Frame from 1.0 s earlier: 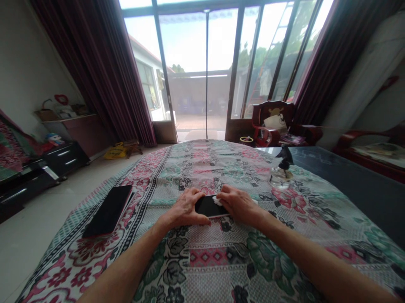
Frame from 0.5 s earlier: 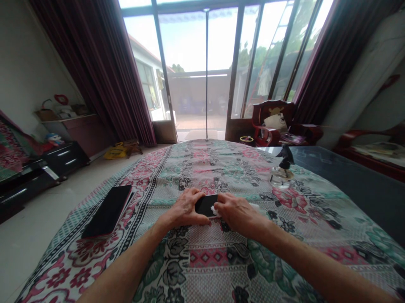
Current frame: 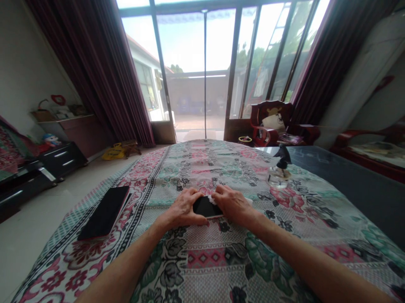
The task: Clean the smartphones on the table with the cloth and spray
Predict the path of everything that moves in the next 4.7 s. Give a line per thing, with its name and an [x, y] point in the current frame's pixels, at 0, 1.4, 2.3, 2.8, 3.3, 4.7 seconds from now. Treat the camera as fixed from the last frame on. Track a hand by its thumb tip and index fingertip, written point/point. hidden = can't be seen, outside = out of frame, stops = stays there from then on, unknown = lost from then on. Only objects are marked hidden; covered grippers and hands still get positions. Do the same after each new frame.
left hand: [207, 225]/[205, 201] [207, 224]/[207, 199] [207, 225]/[206, 198] [210, 224]/[202, 204] [198, 231]/[195, 207] [195, 231]/[194, 208]

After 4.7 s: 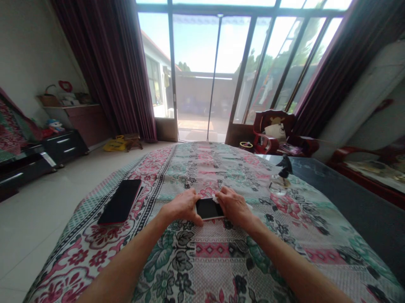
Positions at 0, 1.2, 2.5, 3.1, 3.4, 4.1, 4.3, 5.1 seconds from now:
small white cloth: [216, 199] [207, 203] [202, 202] [205, 202] [205, 201] [208, 199] [201, 200] [197, 205]
left hand: [202, 226]/[201, 205] [202, 226]/[201, 206] [194, 222]/[197, 200] [195, 219]/[198, 201] stops
right hand: [219, 198]/[217, 200] [211, 205]/[209, 207] [205, 204]/[204, 204] [210, 202]/[206, 198] [209, 199]/[206, 201] [211, 198]/[211, 201] [204, 200]/[203, 201] [200, 202]/[196, 203]

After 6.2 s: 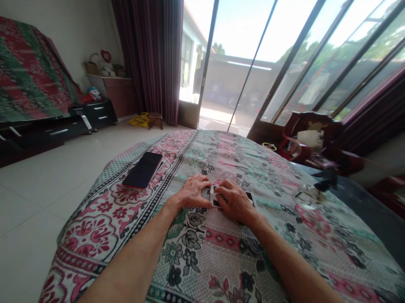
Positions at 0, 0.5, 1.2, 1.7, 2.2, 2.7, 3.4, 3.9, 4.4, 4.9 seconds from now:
small white cloth: [215, 194] [214, 200] [229, 203] [220, 205] [217, 202] [238, 202] [240, 207] [249, 208] [242, 208] [238, 206]
right hand: [219, 196]/[214, 196] [217, 202]/[212, 204] [234, 203]/[230, 204] [225, 205]/[220, 205] [223, 202]/[217, 203] [242, 201]/[237, 203] [246, 205]/[240, 207] [255, 207]/[248, 208] [248, 207]/[242, 208] [244, 205]/[239, 206]

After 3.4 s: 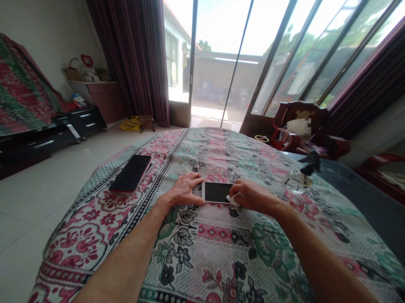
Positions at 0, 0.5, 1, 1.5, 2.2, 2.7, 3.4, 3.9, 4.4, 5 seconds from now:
small white cloth: [231, 199] [240, 200] [233, 200] [230, 199] [216, 193] [220, 195] [232, 196] [241, 197] [240, 189] [220, 193]
right hand: [237, 197]/[231, 199] [245, 198]/[240, 199] [238, 199]/[233, 200] [235, 197]/[230, 199] [223, 190]/[219, 191] [225, 193]/[222, 195] [263, 202]/[258, 205] [246, 196]/[245, 201] [243, 189]/[243, 194] [223, 197]/[219, 196]

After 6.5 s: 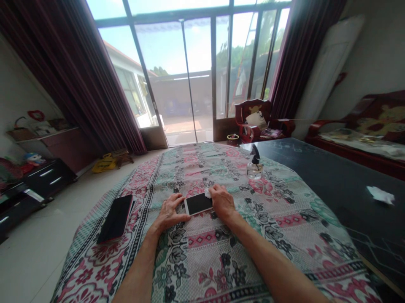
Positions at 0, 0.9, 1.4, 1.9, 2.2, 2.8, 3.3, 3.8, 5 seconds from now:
small white cloth: [208, 193] [207, 193] [191, 205] [203, 199] [191, 209] [192, 209] [205, 199] [199, 204] [195, 209]
right hand: [213, 193]/[210, 195] [212, 195]/[208, 196] [196, 211]/[192, 208] [207, 201]/[206, 203] [196, 213]/[194, 213] [197, 212]/[195, 212] [209, 199]/[207, 201] [204, 205]/[202, 207] [199, 208]/[198, 211]

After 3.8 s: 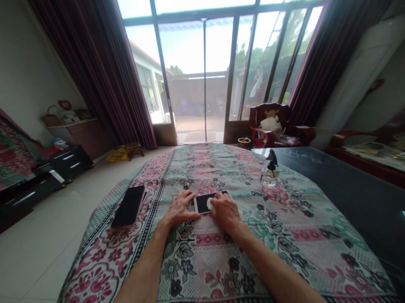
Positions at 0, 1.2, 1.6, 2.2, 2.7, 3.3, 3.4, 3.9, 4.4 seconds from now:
small white cloth: [209, 204] [204, 208] [209, 204] [209, 204] [203, 206] [204, 205] [202, 207] [207, 203] [206, 203]
right hand: [214, 205]/[212, 207] [209, 208]/[208, 210] [214, 204]/[211, 205] [213, 205]/[210, 206] [205, 211]/[204, 210] [208, 208]/[206, 208] [205, 210]/[204, 210] [211, 205]/[209, 205] [210, 204]/[207, 203]

